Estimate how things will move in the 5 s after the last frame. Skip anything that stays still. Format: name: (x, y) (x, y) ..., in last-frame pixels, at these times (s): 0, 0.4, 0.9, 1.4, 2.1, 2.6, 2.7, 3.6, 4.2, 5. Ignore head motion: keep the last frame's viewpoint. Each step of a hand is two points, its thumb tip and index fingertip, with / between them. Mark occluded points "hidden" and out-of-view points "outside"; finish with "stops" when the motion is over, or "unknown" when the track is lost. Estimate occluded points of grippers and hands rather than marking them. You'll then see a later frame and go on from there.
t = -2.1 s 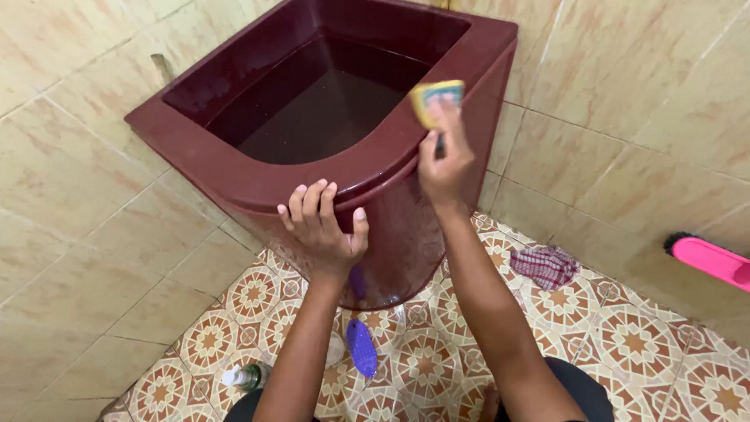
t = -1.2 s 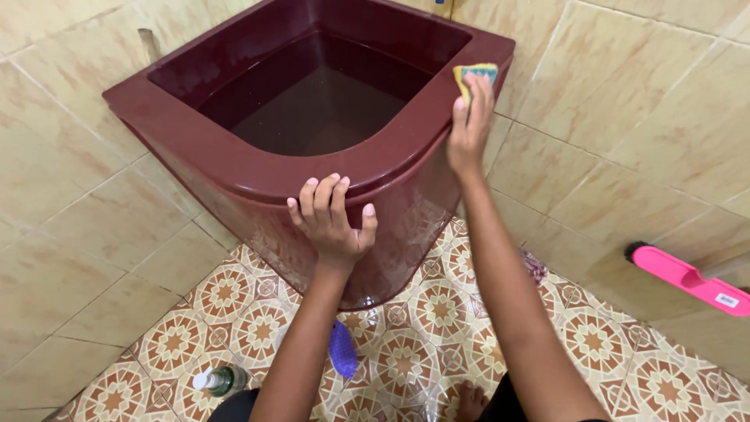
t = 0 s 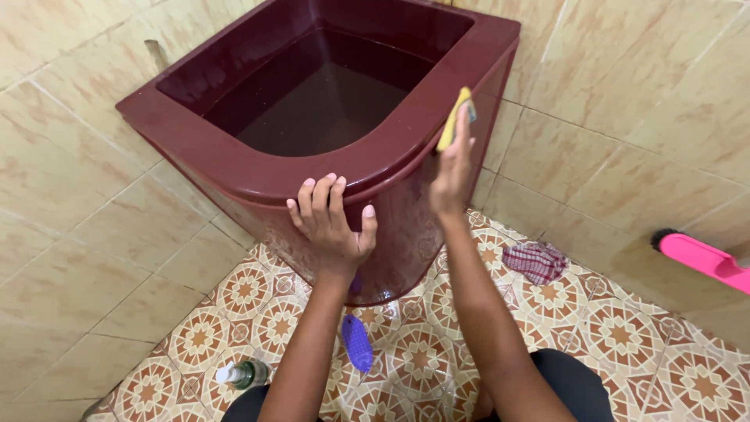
yellow and green sponge: (457, 118) (405, 183) (443, 150) (407, 197) (395, 190) (459, 163) (456, 179) (436, 108) (409, 125) (318, 165)
left hand: (365, 207)/(340, 180) (358, 208)/(338, 184) (362, 206)/(344, 181) (358, 208)/(343, 183) (355, 207)/(343, 182) (358, 208)/(342, 187) (359, 208)/(342, 186) (361, 209)/(341, 185) (360, 207)/(337, 181) (331, 187)/(320, 168)
right hand: (453, 147)/(465, 106) (397, 228)/(399, 181) (448, 173)/(447, 140) (395, 236)/(403, 190) (375, 236)/(397, 183) (474, 160)/(468, 146) (473, 169)/(463, 165) (441, 134)/(429, 102) (392, 152)/(396, 119) (365, 135)/(376, 140)

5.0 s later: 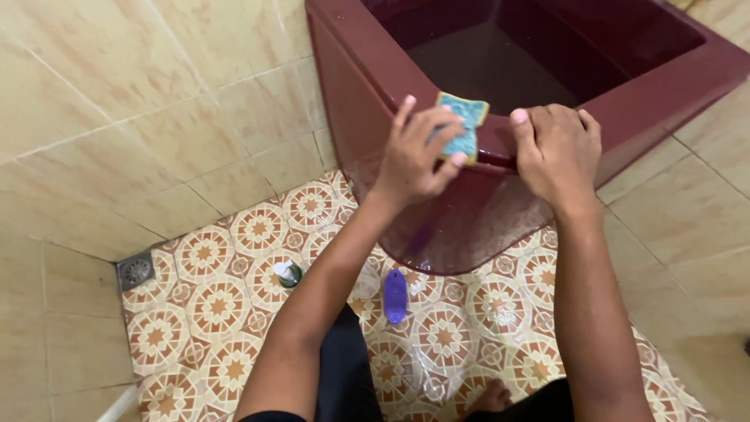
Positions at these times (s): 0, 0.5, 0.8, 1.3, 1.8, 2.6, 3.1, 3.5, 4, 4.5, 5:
yellow and green sponge: (458, 127) (394, 76) (423, 105) (377, 80) (390, 126) (359, 180) (372, 126) (371, 208) (404, 157) (372, 165) (416, 144)
left hand: (461, 154)/(458, 131) (399, 79)/(394, 78) (421, 119)/(426, 106) (389, 110)/(372, 78) (412, 167)/(391, 126) (368, 174)/(357, 165) (362, 135)/(369, 122) (371, 201)/(368, 208) (429, 206)/(403, 161) (365, 173)/(371, 161) (447, 193)/(420, 143)

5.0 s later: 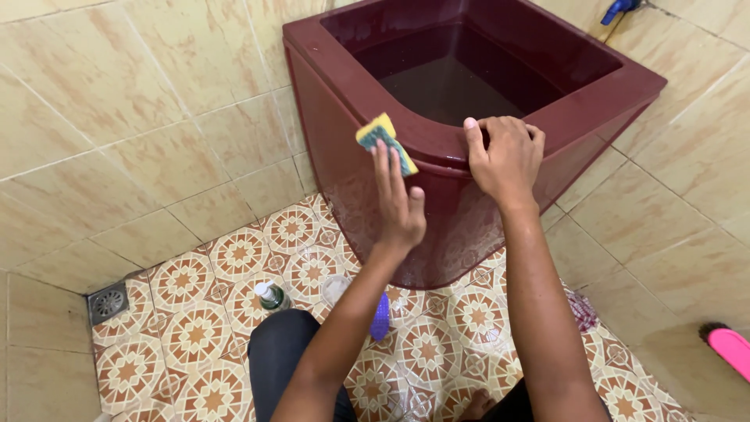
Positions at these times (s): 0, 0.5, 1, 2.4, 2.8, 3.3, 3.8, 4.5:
yellow and green sponge: (387, 144) (375, 138) (396, 101) (606, 102) (513, 232) (520, 174) (511, 165) (428, 160)
left hand: (415, 187)/(391, 145) (412, 177)/(377, 139) (398, 105)/(404, 102) (430, 146)/(434, 136) (429, 159)/(427, 141) (431, 169)/(422, 142) (433, 172)/(424, 142) (448, 200)/(448, 170)
right hand: (470, 120)/(476, 132) (471, 121)/(477, 133) (472, 119)/(477, 131) (591, 115)/(606, 88) (514, 219)/(522, 218) (482, 197)/(531, 174) (474, 195)/(520, 163) (480, 202)/(451, 160)

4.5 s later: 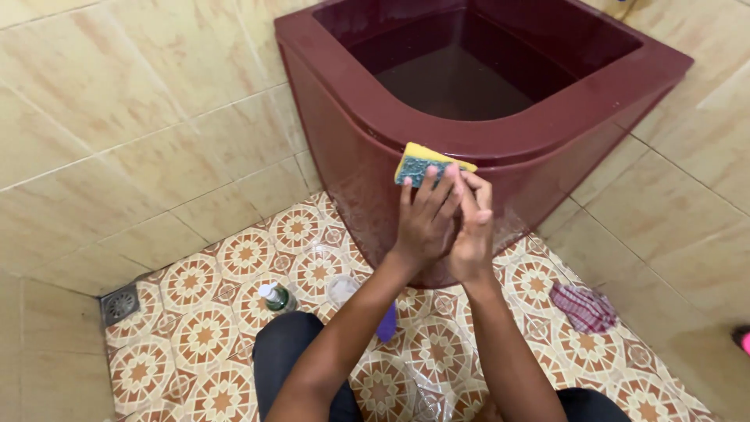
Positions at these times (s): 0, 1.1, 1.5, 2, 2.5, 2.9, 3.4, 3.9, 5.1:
yellow and green sponge: (432, 168) (348, 188) (391, 190) (390, 169) (462, 154) (519, 138) (593, 103) (518, 158) (531, 180)
left hand: (455, 209)/(454, 178) (334, 186)/(338, 184) (410, 208)/(391, 181) (403, 184)/(369, 157) (462, 184)/(443, 136) (467, 192)/(442, 145) (462, 182)/(436, 152) (457, 177)/(438, 147) (447, 180)/(427, 147)
right hand: (489, 216)/(458, 168) (460, 188)/(528, 178) (463, 189)/(530, 175) (478, 202)/(533, 175) (456, 191)/(461, 133) (520, 155)/(522, 133) (591, 107)/(604, 93) (496, 196)/(536, 151) (516, 200)/(537, 178)

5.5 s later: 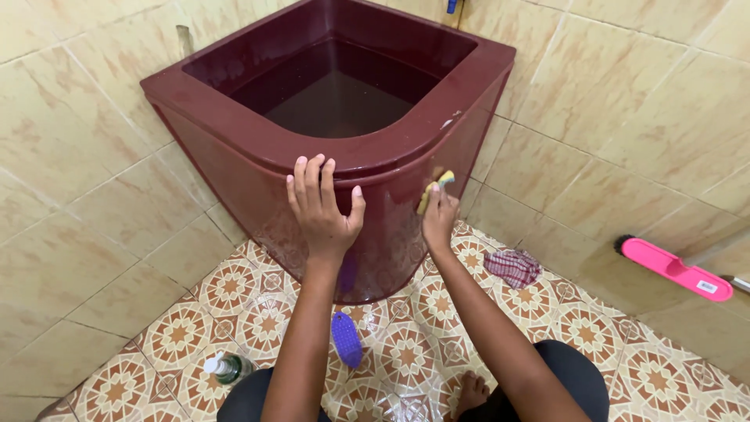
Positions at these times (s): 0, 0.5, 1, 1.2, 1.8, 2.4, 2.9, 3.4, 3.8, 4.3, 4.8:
yellow and green sponge: (435, 191) (433, 197) (419, 203) (408, 242) (366, 191) (284, 228) (329, 149) (364, 154) (457, 98) (444, 125) (451, 162)
left hand: (354, 188)/(330, 163) (353, 194)/(330, 163) (359, 198)/(334, 163) (362, 203)/(328, 173) (390, 239)/(376, 209) (301, 230)/(277, 223) (343, 163)/(342, 144) (333, 146)/(336, 142) (344, 161)/(345, 151) stops
right hand: (436, 189)/(429, 192) (434, 191)/(422, 201) (403, 219)/(425, 202) (399, 251)/(416, 235) (381, 202)/(377, 184) (403, 187)/(423, 154) (402, 185)/(433, 149) (351, 176)/(353, 148) (451, 103)/(452, 92) (428, 145)/(440, 121) (448, 162)/(460, 152)

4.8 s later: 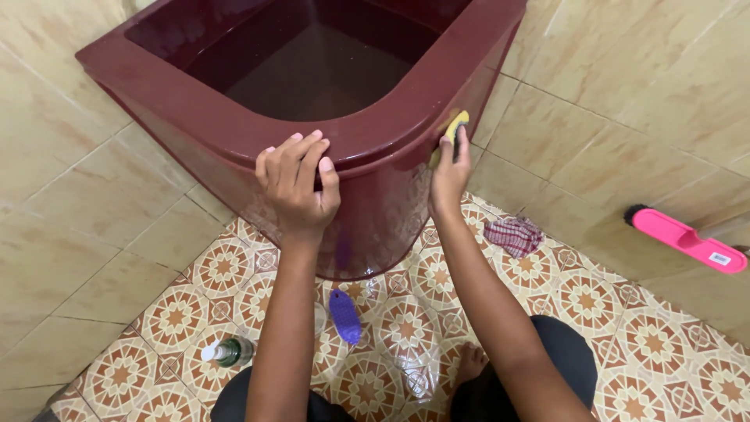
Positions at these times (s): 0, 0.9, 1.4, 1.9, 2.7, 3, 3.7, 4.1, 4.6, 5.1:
yellow and green sponge: (450, 136) (456, 79) (411, 97) (445, 54) (416, 89) (410, 105) (432, 100) (474, 35) (444, 111) (444, 183)
left hand: (323, 158)/(325, 143) (325, 159)/(324, 144) (325, 137)/(317, 141) (362, 114)/(345, 115) (355, 119)/(338, 123) (357, 118)/(341, 116) (358, 121)/(344, 116) stops
right hand: (447, 137)/(459, 124) (439, 99)/(454, 70) (397, 118)/(400, 96) (457, 65)/(445, 54) (411, 104)/(413, 88) (410, 121)/(410, 99) (425, 114)/(429, 99) (463, 50)/(467, 28) (419, 144)/(456, 105) (444, 166)/(443, 166)

